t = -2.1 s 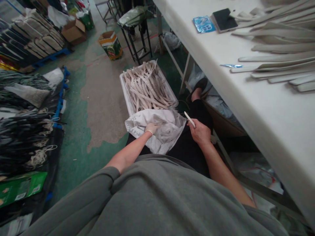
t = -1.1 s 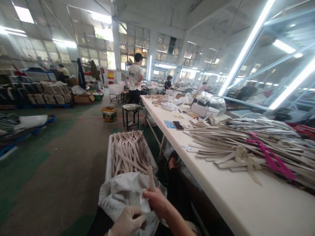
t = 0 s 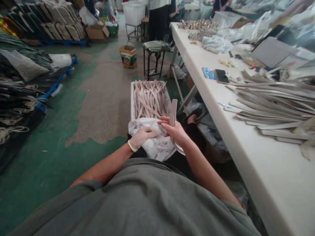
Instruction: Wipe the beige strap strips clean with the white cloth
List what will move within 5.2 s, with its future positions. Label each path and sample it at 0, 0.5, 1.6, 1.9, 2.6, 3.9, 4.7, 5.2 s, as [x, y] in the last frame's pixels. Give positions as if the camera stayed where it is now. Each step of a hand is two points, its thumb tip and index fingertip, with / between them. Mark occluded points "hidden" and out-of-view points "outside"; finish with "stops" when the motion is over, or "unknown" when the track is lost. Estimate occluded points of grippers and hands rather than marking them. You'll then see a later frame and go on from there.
beige strap strip: [173, 117] [158, 126] [165, 120] [174, 120] [169, 129] [140, 123] [137, 131] [145, 134]
beige strap strip: hidden hidden [160, 124] [165, 129] [157, 137] [134, 130] [119, 131] [135, 139]
thin translucent white sleeve: hidden [147, 128] [159, 140] [157, 143] [146, 129] [122, 123] [83, 121] [118, 137]
left hand: [160, 133]/[159, 134] [157, 130]/[156, 126] [168, 146]/[168, 144] [164, 142]/[163, 138] [148, 123]/[146, 127] [127, 124]/[129, 127] [100, 126]/[86, 118] [136, 138]/[135, 139]
right hand: [161, 125]/[159, 120] [151, 142]/[148, 130] [161, 128]/[156, 129] [164, 125]/[163, 128] [162, 142]/[165, 147] [140, 134]/[145, 141] [138, 142]/[142, 148] [147, 142]/[154, 149]

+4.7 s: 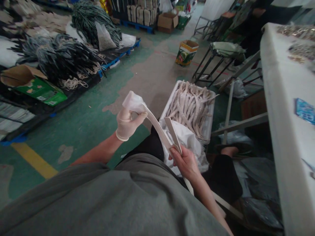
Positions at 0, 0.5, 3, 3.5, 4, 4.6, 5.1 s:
beige strap strip: [174, 136] [177, 142] hidden hidden [204, 155] [238, 146] [210, 138]
beige strap strip: [157, 127] [166, 142] hidden hidden [181, 154] [177, 141] [190, 163]
thin translucent white sleeve: [134, 102] [151, 130] hidden hidden [171, 139] [164, 158] [188, 167]
left hand: [145, 114]/[136, 100] [167, 141]/[164, 141] unknown
right hand: [170, 148]/[170, 155] [177, 151]/[180, 163] unknown

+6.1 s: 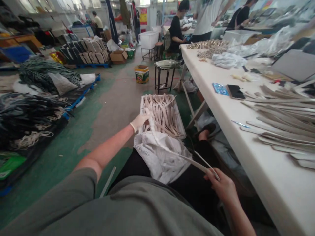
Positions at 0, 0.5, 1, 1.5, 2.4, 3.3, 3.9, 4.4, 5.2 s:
beige strap strip: [209, 167] [203, 148] [194, 155] [205, 150] [165, 134] [165, 141] [169, 143] [177, 147] [152, 151]
thin translucent white sleeve: hidden hidden hidden hidden hidden hidden [149, 147] [142, 152] [132, 159]
left hand: [153, 114]/[152, 117] [167, 144]/[161, 148] [157, 153]/[154, 155] [149, 147]/[149, 146] [160, 160]/[162, 165] [164, 164]/[161, 169] [146, 141]/[145, 146] unknown
right hand: [206, 169]/[205, 173] [201, 155]/[199, 154] [197, 161]/[196, 160] [193, 155]/[190, 161] [157, 146]/[158, 150] [163, 149]/[166, 156] [164, 151]/[161, 159] [163, 159]/[163, 156] [160, 159]/[158, 145]

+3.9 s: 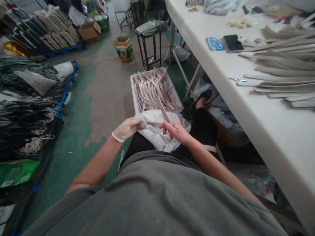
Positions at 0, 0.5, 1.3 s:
beige strap strip: [165, 115] [174, 117] [151, 126]
thin translucent white sleeve: [147, 123] [141, 129] [133, 137]
right hand: [162, 123]/[161, 131] [162, 131]/[162, 128] [160, 132]/[156, 120]

